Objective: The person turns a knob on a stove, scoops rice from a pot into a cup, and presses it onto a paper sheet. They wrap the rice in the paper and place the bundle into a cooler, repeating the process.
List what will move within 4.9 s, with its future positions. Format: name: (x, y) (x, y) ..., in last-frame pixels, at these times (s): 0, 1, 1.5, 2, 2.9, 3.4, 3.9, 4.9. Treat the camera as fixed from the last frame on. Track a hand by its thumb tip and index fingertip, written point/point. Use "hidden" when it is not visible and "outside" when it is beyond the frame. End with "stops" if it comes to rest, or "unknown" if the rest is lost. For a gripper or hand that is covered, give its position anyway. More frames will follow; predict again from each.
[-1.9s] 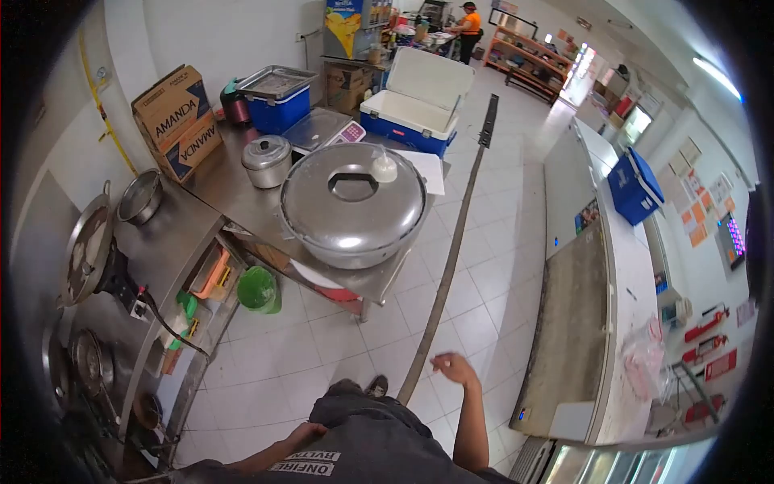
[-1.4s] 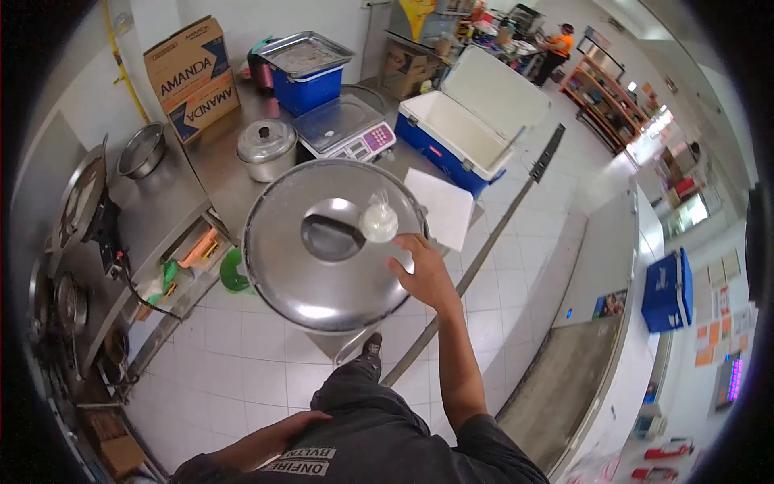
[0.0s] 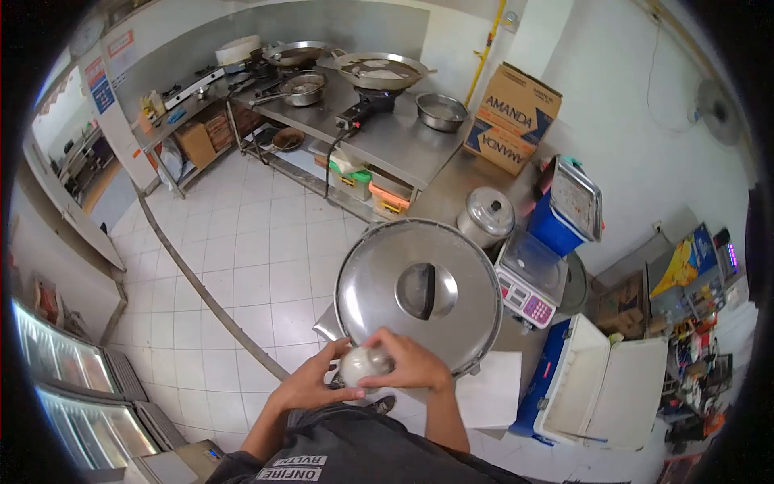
small white cup: (362, 367) (202, 290) (212, 255) (220, 232) (226, 198) (229, 191) (248, 157) (260, 201)
left hand: (363, 393)/(347, 342) (198, 278)/(205, 293) (220, 278)/(222, 291) (226, 224)/(219, 236) (236, 195)/(235, 199) (234, 188)/(233, 194) (247, 150)/(251, 160) (262, 184)/(262, 200)
right hand: (366, 374)/(376, 337) (279, 218)/(280, 225) (327, 126)/(336, 123) (348, 85)/(356, 72) (338, 113)/(341, 119) (311, 170)/(316, 176) (326, 207)/(325, 212) (256, 306)/(258, 314)

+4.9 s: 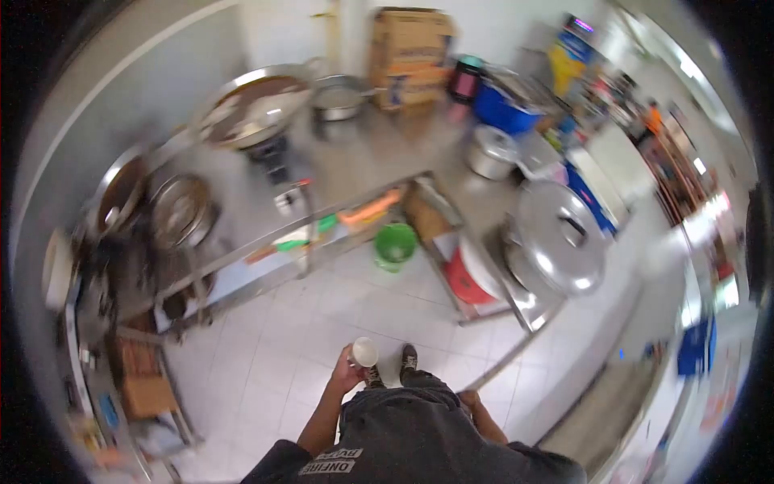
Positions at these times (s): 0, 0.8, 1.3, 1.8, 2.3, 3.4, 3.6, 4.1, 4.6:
small white cup: (364, 352) (546, 372) (622, 351) (642, 310) (658, 266) (626, 353) (628, 352) (632, 351) (643, 301)
large metal pot lid: (565, 235) (565, 235) (565, 235) (565, 235) (565, 235) (545, 228) (563, 235) (619, 397) (655, 398)
left hand: (349, 342)/(365, 349) (548, 355)/(551, 362) (628, 356)/(622, 342) (699, 282)/(695, 275) (659, 276)/(655, 254) (623, 358)/(624, 353) (623, 361)/(624, 355) (634, 358)/(630, 349) (647, 309)/(639, 303)
right hand: (451, 392)/(456, 392) (501, 435)/(499, 436) (566, 380)/(562, 381) (594, 357)/(590, 361) (612, 254)/(610, 255) (551, 214)/(544, 208) (575, 223)/(565, 213) (638, 400)/(630, 402) (671, 396)/(666, 400)

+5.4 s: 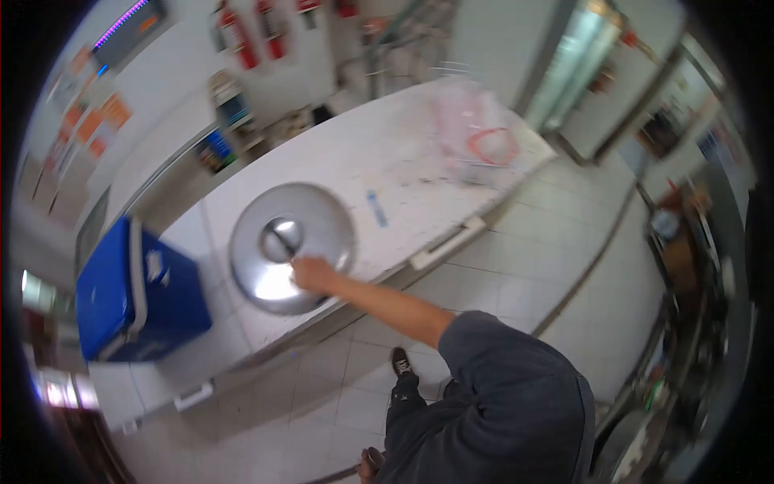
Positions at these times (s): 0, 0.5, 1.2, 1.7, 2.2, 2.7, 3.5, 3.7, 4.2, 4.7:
small white cup: (374, 459) (382, 372) (614, 419) (651, 404) (650, 410) (650, 404) (657, 396) (662, 393) (672, 402) (653, 437)
green rice paddle: hidden (621, 464) (626, 461) (622, 462) (647, 433) (639, 437) (637, 443) (627, 440) (611, 447) (636, 458)
molded rice portion: hidden hidden hidden hidden hidden hidden hidden hidden (618, 438) (644, 447)
left hand: (362, 446)/(368, 454) (399, 357)/(390, 365) (624, 407)/(618, 415) (661, 396)/(653, 399) (658, 401)/(649, 407) (658, 395)/(650, 403) (664, 387)/(657, 394) (669, 384)/(662, 389) (681, 392)/(672, 394) (660, 431)/(654, 430)
right hand: (294, 276)/(297, 263) (543, 412)/(542, 412) (627, 464)/(626, 466) (624, 471)/(621, 471) (648, 440)/(646, 441) (638, 445)/(638, 442) (638, 451)/(637, 447) (630, 450)/(629, 443) (617, 451)/(617, 444) (640, 457)/(639, 455)

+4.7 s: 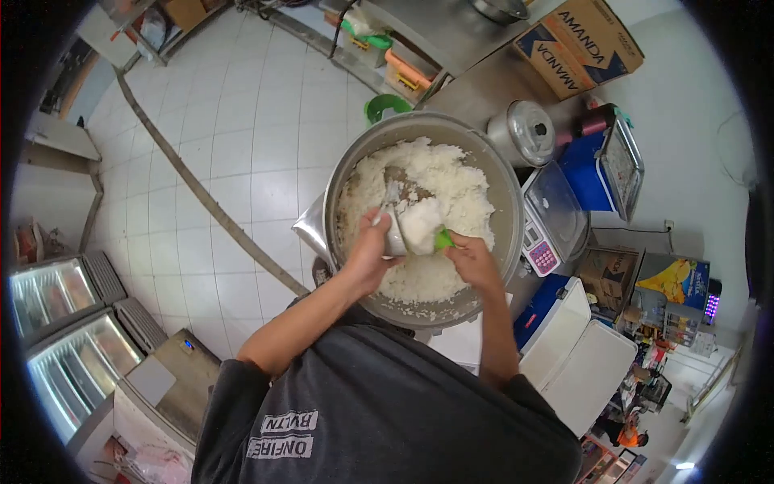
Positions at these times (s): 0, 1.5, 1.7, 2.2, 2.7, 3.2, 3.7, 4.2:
small white cup: (393, 231) (419, 224) (413, 231) (411, 211) (416, 231) (431, 250) (440, 262) (405, 211)
green rice paddle: (440, 240) (452, 236) (431, 240) (419, 235) (444, 233) (471, 203) (474, 218) (472, 226)
molded rice portion: (420, 223) (423, 224) (416, 231) (415, 209) (417, 233) (433, 249) (442, 262) (408, 208)
left hand: (385, 209)/(380, 203) (408, 197)/(426, 198) (409, 203)/(423, 206) (405, 187)/(420, 190) (410, 204)/(427, 208) (425, 189)/(451, 222) (431, 194)/(460, 242) (392, 192)/(418, 193)
right hand: (440, 251)/(435, 234) (456, 257)/(456, 240) (427, 258)/(425, 243) (420, 265)/(420, 241) (455, 266)/(454, 244) (498, 233)/(499, 210) (494, 214)/(483, 199) (485, 245)/(492, 228)

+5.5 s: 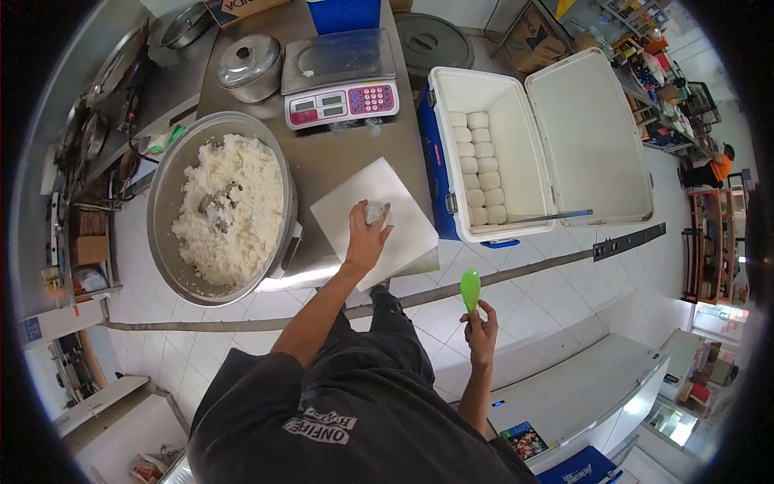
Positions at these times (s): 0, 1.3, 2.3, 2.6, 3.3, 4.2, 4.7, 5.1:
small white cup: (375, 213) (167, 296) (166, 298) (168, 297) (166, 301) (193, 218) (196, 213) (195, 209)
green rice paddle: (470, 292) (220, 166) (235, 228) (246, 179) (260, 252) (227, 201) (233, 195) (216, 192)
left hand: (390, 222)/(387, 201) (153, 294)/(165, 284) (151, 298)/(164, 286) (153, 298)/(166, 287) (151, 302)/(163, 290) (172, 220)/(185, 210) (175, 206)/(190, 199) (173, 204)/(185, 195)
right hand: (473, 306)/(478, 298) (203, 168)/(207, 166) (212, 227)/(212, 218) (222, 185)/(226, 183) (236, 250)/(236, 251) (195, 222)/(197, 207) (206, 213)/(211, 209) (192, 214)/(185, 197)

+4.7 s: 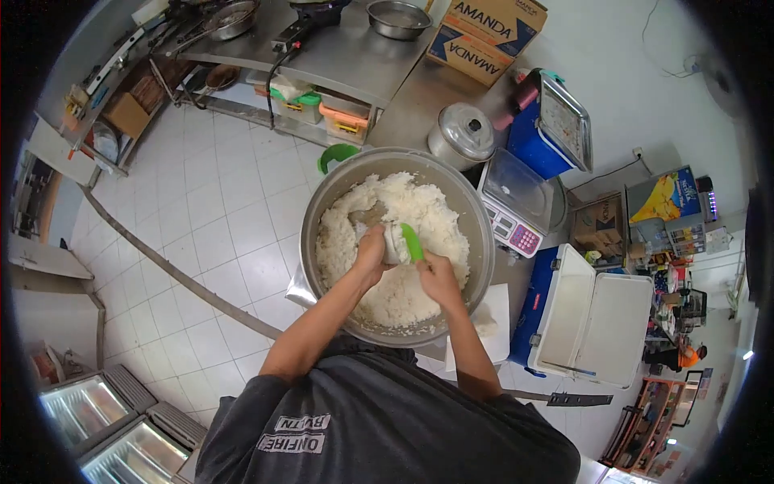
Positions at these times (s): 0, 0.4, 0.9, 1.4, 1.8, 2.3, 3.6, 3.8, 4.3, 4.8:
small white cup: (393, 243) (396, 240) (389, 226) (392, 228) (396, 244) (362, 219) (527, 307) (513, 289) (498, 263) (498, 263)
green rice paddle: (412, 243) (424, 241) (443, 261) (441, 249) (400, 245) (405, 241) (412, 273) stops
left hand: (383, 221)/(397, 226) (382, 217)/(394, 218) (374, 207)/(385, 205) (375, 206)/(390, 203) (386, 220)/(401, 220) (347, 201)/(365, 196) (521, 294)/(533, 296) (500, 277)/(510, 278) (460, 339)/(460, 340) (475, 353)/(473, 336)
right hand: (420, 259)/(419, 256) (443, 267)/(443, 246) (464, 281)/(458, 258) (461, 272)/(458, 247) (407, 262)/(405, 248) (417, 263)/(408, 257) (516, 326)/(530, 294) (507, 305)/(517, 275) (504, 268)/(512, 253) (530, 286)/(529, 284)

